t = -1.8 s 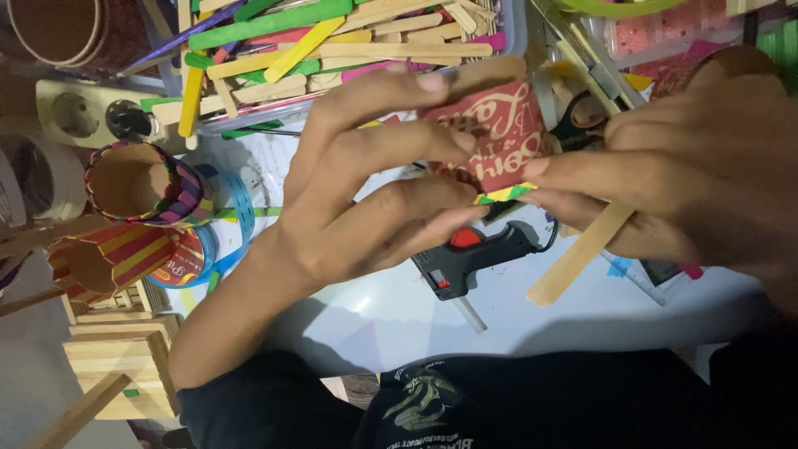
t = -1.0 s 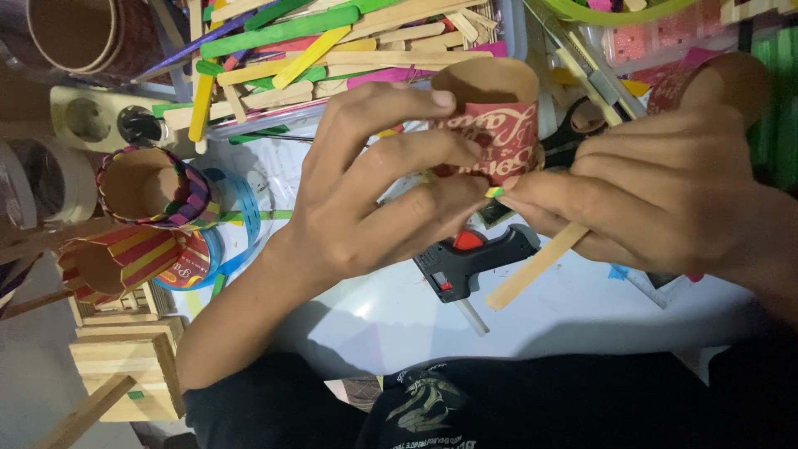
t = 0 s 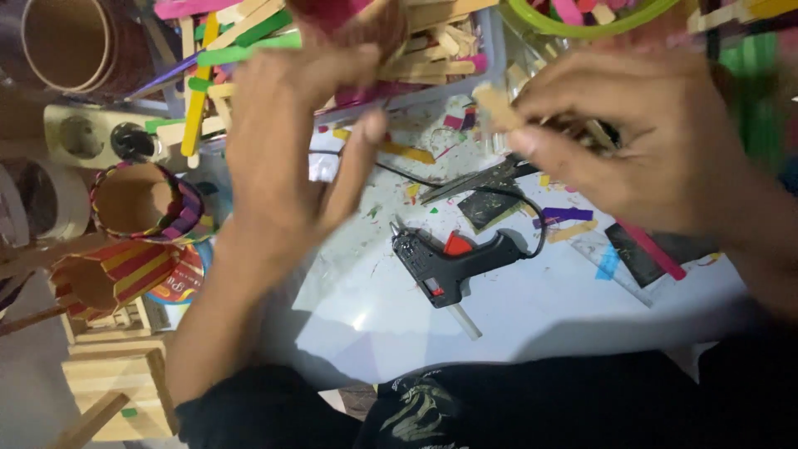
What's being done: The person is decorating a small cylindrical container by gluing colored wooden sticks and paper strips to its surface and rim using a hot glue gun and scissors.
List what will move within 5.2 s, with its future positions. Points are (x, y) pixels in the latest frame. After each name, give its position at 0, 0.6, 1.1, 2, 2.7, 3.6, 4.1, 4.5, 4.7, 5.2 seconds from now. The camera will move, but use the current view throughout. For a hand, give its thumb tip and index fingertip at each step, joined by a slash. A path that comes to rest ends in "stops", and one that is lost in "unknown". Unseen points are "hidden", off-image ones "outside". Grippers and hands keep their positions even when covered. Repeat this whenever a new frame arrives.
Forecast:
plain wooden craft stick: (501, 110) (371, 159) (450, 170) (165, 45) stops
purple craft stick: (165, 77) (165, 77) (165, 77) hidden hidden outside (105, 67) (335, 219) (445, 234) (452, 209)
long green craft stick: (247, 50) (247, 50) (247, 50) hidden (210, 36) outside (279, 99) stops
left hand: (377, 115)/(367, 67) (375, 176)/(390, 174) (457, 183)/(488, 173) (143, 8)/(128, 11) (185, 69)/(173, 35) outside (34, 121)/(59, 75) (334, 232)/(340, 217) (415, 254)/(420, 234) (443, 221)/(447, 204)
right hand: (515, 133)/(518, 125) (579, 158)/(569, 161) (520, 198)/(524, 182) (527, 197)/(535, 195) (516, 227)/(499, 183) (392, 145)/(347, 71) (164, 57)/(211, 42) (376, 211)/(382, 182) (450, 255)/(477, 221) (586, 158)/(544, 143)

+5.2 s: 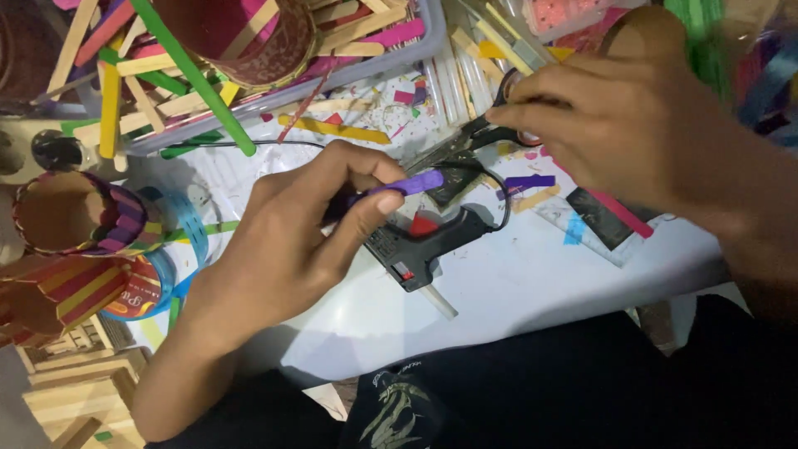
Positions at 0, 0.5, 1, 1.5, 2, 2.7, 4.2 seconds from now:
purple craft stick: (399, 188) (374, 180) (370, 166) (421, 192) (404, 177) (430, 192) (430, 200)
black-handled scissors: (471, 135) (466, 140) (636, 169) (478, 226) (459, 215) (479, 233) (476, 231)
left hand: (390, 202)/(396, 183) (368, 193)/(395, 161) (360, 193)/(381, 152) (403, 216)/(423, 187) (383, 200)/(404, 169) (407, 211)/(427, 182) (407, 218)/(432, 188)
right hand: (542, 122)/(498, 110) (522, 120)/(487, 105) (640, 236)/(616, 126) (510, 316)/(475, 208) (485, 291)/(443, 194) (495, 308)/(468, 248) (500, 321)/(481, 199)

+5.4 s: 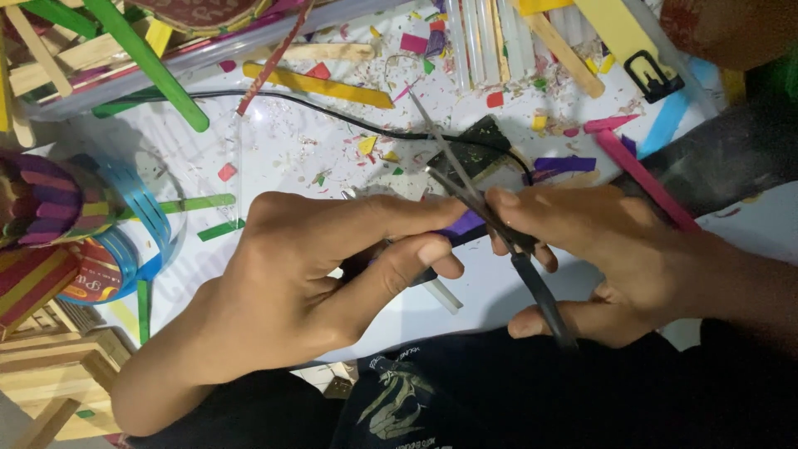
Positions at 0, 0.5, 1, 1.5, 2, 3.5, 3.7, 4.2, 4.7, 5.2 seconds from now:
purple craft stick: (461, 226) (463, 228) (453, 220) (431, 205) (415, 189) (459, 167) (458, 164) (356, 140) (318, 160) (329, 228)
black-handled scissors: (501, 231) (502, 232) (635, 147) (723, 66) outside (529, 192) (530, 187) (577, 137) (544, 122) (544, 122)
black hot glue gun: (426, 271) (426, 271) (426, 271) (426, 271) (426, 271) (426, 271) (426, 271) (426, 271) (426, 271) (364, 202)
left hand: (428, 250)/(457, 203) (436, 256)/(462, 205) (440, 244)/(472, 184) (422, 225)/(460, 174) (405, 226)/(436, 145) (445, 199)/(456, 144) (445, 198)/(454, 147) (349, 164)/(355, 97) (328, 176)/(311, 129) (341, 256)/(324, 199)
right hand: (523, 332)/(508, 201) (518, 341)/(512, 207) (585, 186)/(566, 215) (656, 141)/outside outside/(679, 32) (547, 296)/(513, 172) (548, 292)/(529, 150) (635, 205)/(609, 156) (627, 200)/(586, 142) (410, 239)/(418, 180)

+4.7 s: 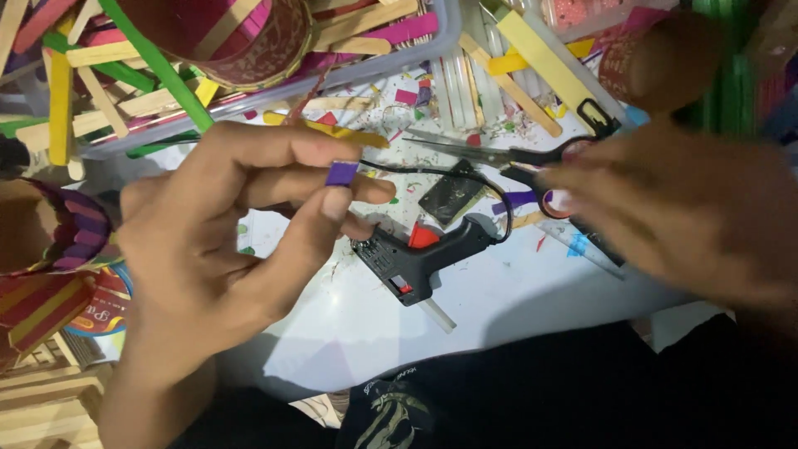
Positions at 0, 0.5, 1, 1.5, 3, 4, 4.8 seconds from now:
purple craft stick: (340, 176) (347, 227) hidden hidden (452, 197) (461, 215) (467, 219)
black hot glue gun: (418, 261) (371, 218) (374, 224) stops
clear triangle ruler: (583, 247) (583, 247) (583, 247) (591, 253) (500, 224) (490, 242) (497, 248)
pink craft stick: (616, 207) (616, 207) (624, 198) (597, 187) hidden hidden hidden
left hand: (348, 187)/(337, 154) (356, 248)/(343, 206) unknown
right hand: (581, 217)/(543, 170) (404, 257)/(410, 205) (625, 240)/(617, 197) (611, 257)/(576, 239) (485, 191)/(488, 150) (477, 207)/(485, 160) (478, 217)/(493, 170)

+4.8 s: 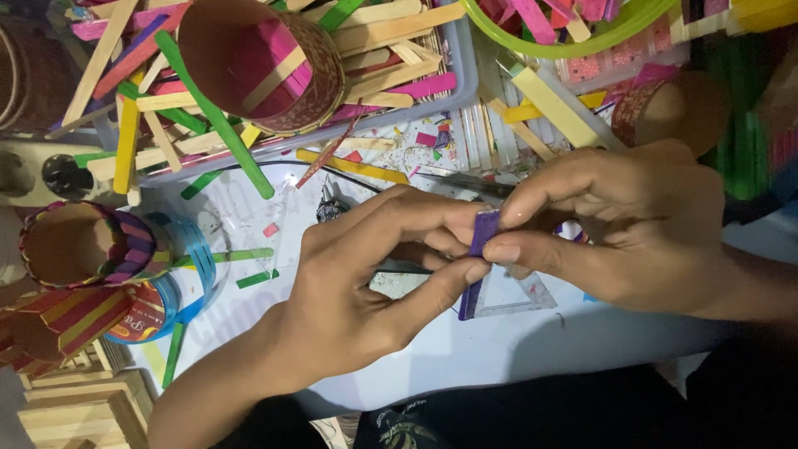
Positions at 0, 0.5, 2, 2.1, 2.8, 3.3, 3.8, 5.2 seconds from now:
purple craft stick: (478, 259) (477, 257) (473, 254) (473, 254) (474, 250) (470, 249) (474, 232) (470, 241)
clear triangle ruler: (509, 284) (505, 280) (499, 278) (499, 277) stops
left hand: (478, 268)/(480, 214) (476, 260)/(481, 209) (474, 256)/(479, 204) (473, 254)/(482, 202) (475, 252)/(482, 202) (472, 247)/(479, 197) (478, 255)/(478, 217) (475, 256)/(474, 215)
right hand: (489, 256)/(503, 215) (492, 252)/(507, 208) (491, 248)/(509, 203) (491, 245)/(510, 201) (488, 245)/(506, 201) (504, 220)/(499, 197) (501, 211)/(505, 187) (498, 213)/(502, 180)

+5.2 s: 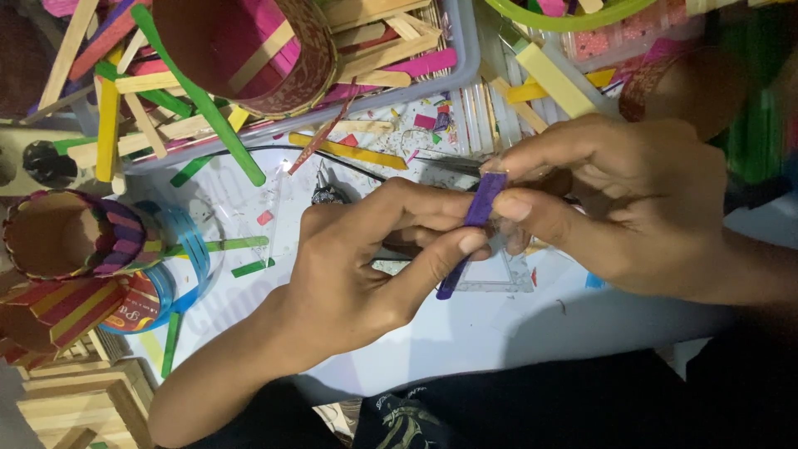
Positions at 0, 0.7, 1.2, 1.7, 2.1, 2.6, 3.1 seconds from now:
purple craft stick: (471, 229) (473, 231) (396, 193) (434, 196) (405, 226) (370, 222) (409, 210)
black-handled scissors: (461, 165) (461, 165) (461, 165) (519, 184) (500, 181) (606, 209) (528, 157)
clear triangle ruler: (496, 264) (494, 263) (497, 272) (486, 278) stops
left hand: (476, 247)/(476, 203) (474, 251)/(474, 210) (412, 211)/(400, 141) (427, 219)/(439, 186) (406, 237)/(427, 192) (369, 241)/(387, 195) (396, 237)/(411, 194)
right hand: (501, 199)/(504, 165) (493, 209)/(498, 171) (491, 246)/(468, 207) (600, 202)/(574, 178) (579, 188)/(554, 173) (650, 246)/(603, 177) (472, 244)/(463, 198)

